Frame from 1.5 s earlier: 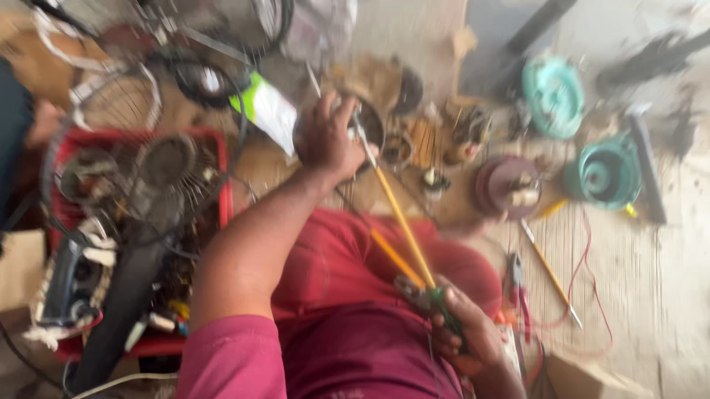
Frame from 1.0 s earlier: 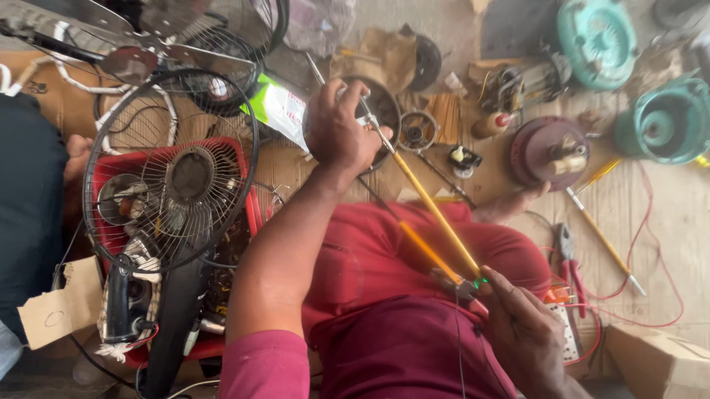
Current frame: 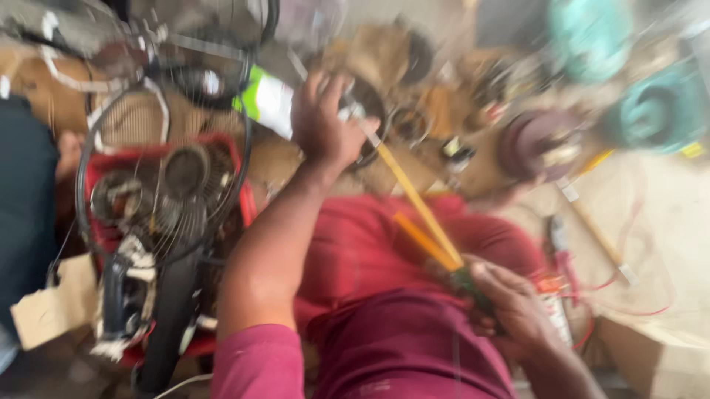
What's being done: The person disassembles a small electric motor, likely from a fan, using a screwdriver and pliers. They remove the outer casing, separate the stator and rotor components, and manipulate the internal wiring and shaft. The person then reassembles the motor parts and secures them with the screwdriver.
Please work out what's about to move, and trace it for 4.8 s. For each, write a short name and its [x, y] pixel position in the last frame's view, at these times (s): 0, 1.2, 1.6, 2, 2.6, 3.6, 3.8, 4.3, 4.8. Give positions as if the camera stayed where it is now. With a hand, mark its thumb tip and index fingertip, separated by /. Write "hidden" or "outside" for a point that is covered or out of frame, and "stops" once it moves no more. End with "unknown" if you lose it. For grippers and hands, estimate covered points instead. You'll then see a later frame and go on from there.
small electric motor: [344, 111] [345, 97] [342, 95] [342, 94] [347, 82] [351, 98] [347, 97] [342, 101] [344, 102]
long yellow screwdriver with green handle: [422, 208] [438, 178] [431, 178] [433, 180] [440, 173] [459, 194] [463, 191] [434, 192] [434, 207]
left hand: [373, 118]/[344, 72] [372, 111]/[351, 67] [368, 109]/[346, 63] [369, 108]/[347, 63] [364, 101]/[345, 53] [388, 118]/[342, 58] [385, 118]/[342, 61] [362, 126]/[342, 66] [361, 124]/[339, 70]
right hand: [481, 264]/[458, 259] [487, 268]/[489, 242] [490, 265]/[487, 246] [498, 262]/[491, 248] [497, 242]/[475, 234] [484, 272]/[494, 237] [495, 269]/[504, 237] [485, 289]/[497, 275] [501, 313]/[493, 298]

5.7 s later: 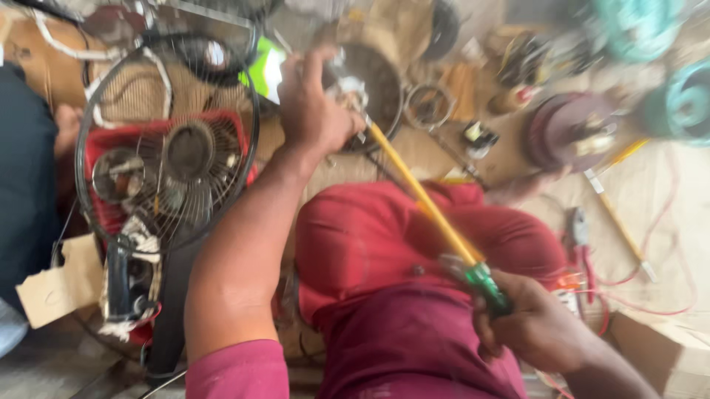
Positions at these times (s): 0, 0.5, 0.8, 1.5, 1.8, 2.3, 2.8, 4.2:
small electric motor: [342, 93] [374, 89] [364, 93] [416, 148] [436, 182] [433, 189] [436, 190] [427, 172]
long yellow screwdriver with green handle: [430, 208] [505, 210] [504, 178] [490, 185] stops
left hand: [357, 107]/[330, 41] [375, 129]/[387, 49] [379, 84]/[341, 70] [430, 188]/[393, 79] [444, 223]/[427, 107] [444, 231]/[422, 119] [456, 226]/[425, 123] [427, 161]/[429, 132]
right hand: [489, 332]/[468, 301] [560, 251]/[561, 231] [558, 213]/[553, 192] [548, 120]/[532, 89] [496, 123]/[468, 97] [467, 135]/[458, 123] [476, 109]/[455, 97] [450, 207]/[450, 139]

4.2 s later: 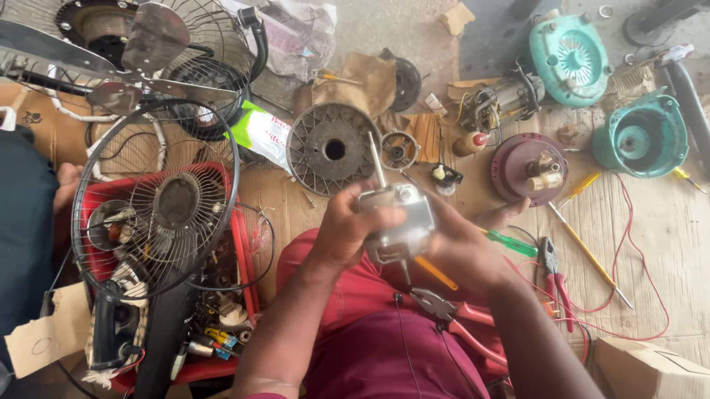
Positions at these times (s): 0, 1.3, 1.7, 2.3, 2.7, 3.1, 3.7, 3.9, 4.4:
small electric motor: [396, 223] [385, 255] [331, 248] [320, 257] [336, 259] [356, 233] [356, 213] [339, 212] [368, 231]
pliers with dark red handles: [555, 279] [555, 279] [555, 279] [555, 279] [512, 298] [605, 287] [461, 306] [320, 326] [445, 246]
left hand: [394, 214]/[395, 187] [378, 273]/[374, 215] [297, 243]/[331, 210] [289, 251]/[325, 222] [320, 253]/[329, 222] [338, 221]/[349, 205] [339, 205]/[346, 188] [325, 203]/[335, 190] [365, 240]/[363, 197]
right hand: [421, 254]/[417, 191] [440, 252]/[412, 249] [580, 236]/[574, 222] [585, 275]/[589, 275] [536, 287]/[550, 277] [657, 253]/[648, 237] [441, 256]/[456, 215] [458, 241]/[463, 207] [488, 268]/[501, 209]

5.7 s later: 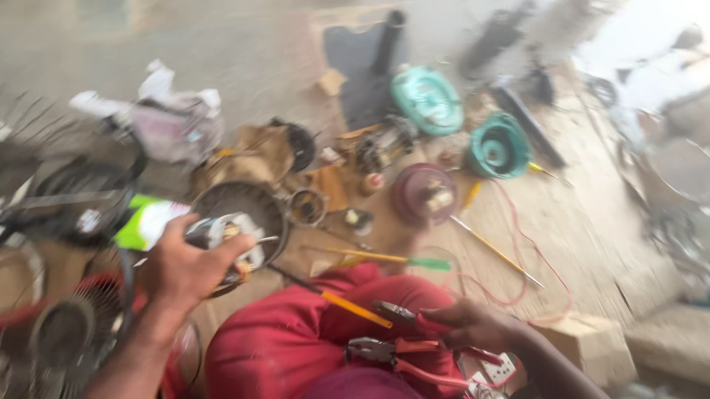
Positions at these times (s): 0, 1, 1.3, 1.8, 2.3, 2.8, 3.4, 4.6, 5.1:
small electric motor: [227, 246] [228, 232] [225, 231] [223, 223] [228, 220] [225, 220] [222, 213] [223, 212] [203, 215]
pliers with dark red handles: [435, 326] [369, 302] stops
left hand: [246, 243]/[197, 222] [171, 240]/[141, 233] [131, 263]/[134, 258] [126, 242]/[132, 258] [131, 238]/[138, 253] [136, 258]/[134, 257] [132, 250]/[146, 267] [260, 254]/[158, 248] [243, 225]/[154, 223]
right hand: [447, 342]/[424, 311] [275, 219]/[273, 216] [273, 218]/[270, 219] [271, 210]/[268, 213] [272, 207]/[267, 211] [269, 204]/[265, 208] [265, 194]/[262, 200] [295, 201]/[296, 198] [345, 238]/[343, 223]

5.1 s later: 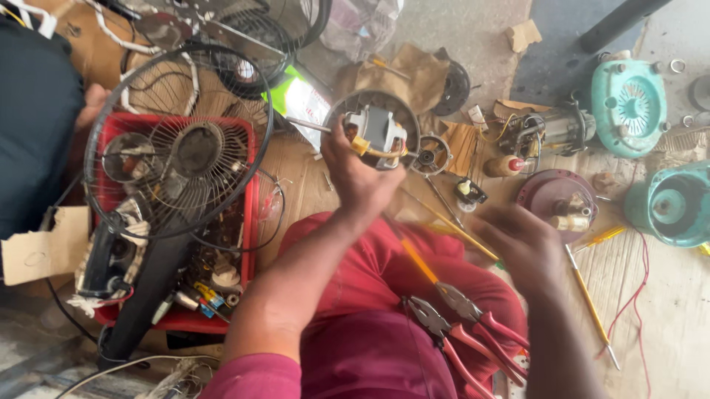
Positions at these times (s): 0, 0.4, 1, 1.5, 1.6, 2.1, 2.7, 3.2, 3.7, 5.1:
small electric motor: [375, 133] [374, 138] [379, 131] [383, 133] [382, 131] [392, 137] [407, 194] [411, 186] [413, 177] [437, 206]
pliers with dark red handles: [479, 317] [479, 317] [479, 317] [479, 317] [479, 317] [491, 326] [570, 286] [494, 238] [542, 238] [520, 359]
left hand: [398, 161]/[339, 117] [388, 159]/[346, 109] [394, 163]/[349, 103] [401, 158]/[350, 101] [398, 158]/[351, 101] [406, 174]/[386, 107] [394, 202]/[416, 159] [398, 191]/[413, 160] [403, 175]/[415, 150] [388, 175]/[451, 187]
right hand: [481, 229]/[485, 214] [388, 147]/[397, 132] [431, 144]/[425, 141] [391, 202]/[400, 172] [422, 216]/[437, 178] [509, 353]/[512, 317] [537, 304]/[537, 278] [480, 268]/[498, 255] [471, 261]/[499, 253] [503, 296]/[530, 250]

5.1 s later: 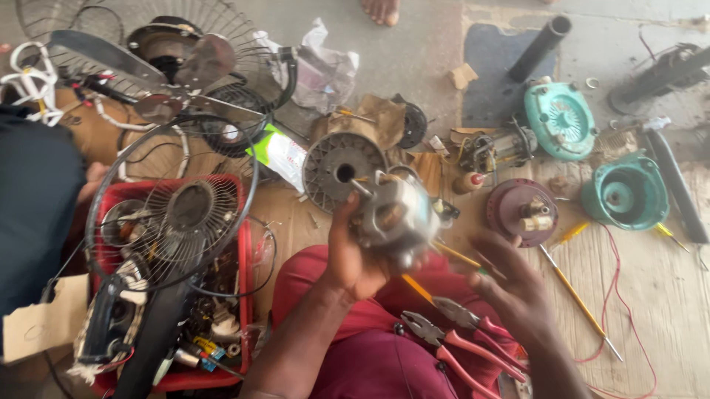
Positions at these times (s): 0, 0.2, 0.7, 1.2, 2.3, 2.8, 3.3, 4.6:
small electric motor: [395, 216] [430, 238] [417, 263] [434, 256] [383, 249] [380, 254] [397, 267] [409, 273]
pliers with dark red handles: [479, 325] [479, 325] [479, 325] [479, 325] [473, 276] [425, 278] [476, 258] [473, 302]
left hand: [350, 196]/[403, 200] [387, 202]/[440, 208] [436, 229]/[420, 223] [422, 247]/[435, 231] [375, 253]/[387, 216] [367, 252]/[387, 224] [389, 276]/[403, 240] [393, 242]/[412, 264]
right hand: [472, 291]/[487, 248] [433, 297]/[456, 203] [434, 284]/[423, 197] [487, 307]/[488, 248] [476, 320]/[491, 279] [453, 303]/[450, 278] [484, 309]/[481, 255] [454, 237]/[437, 218]

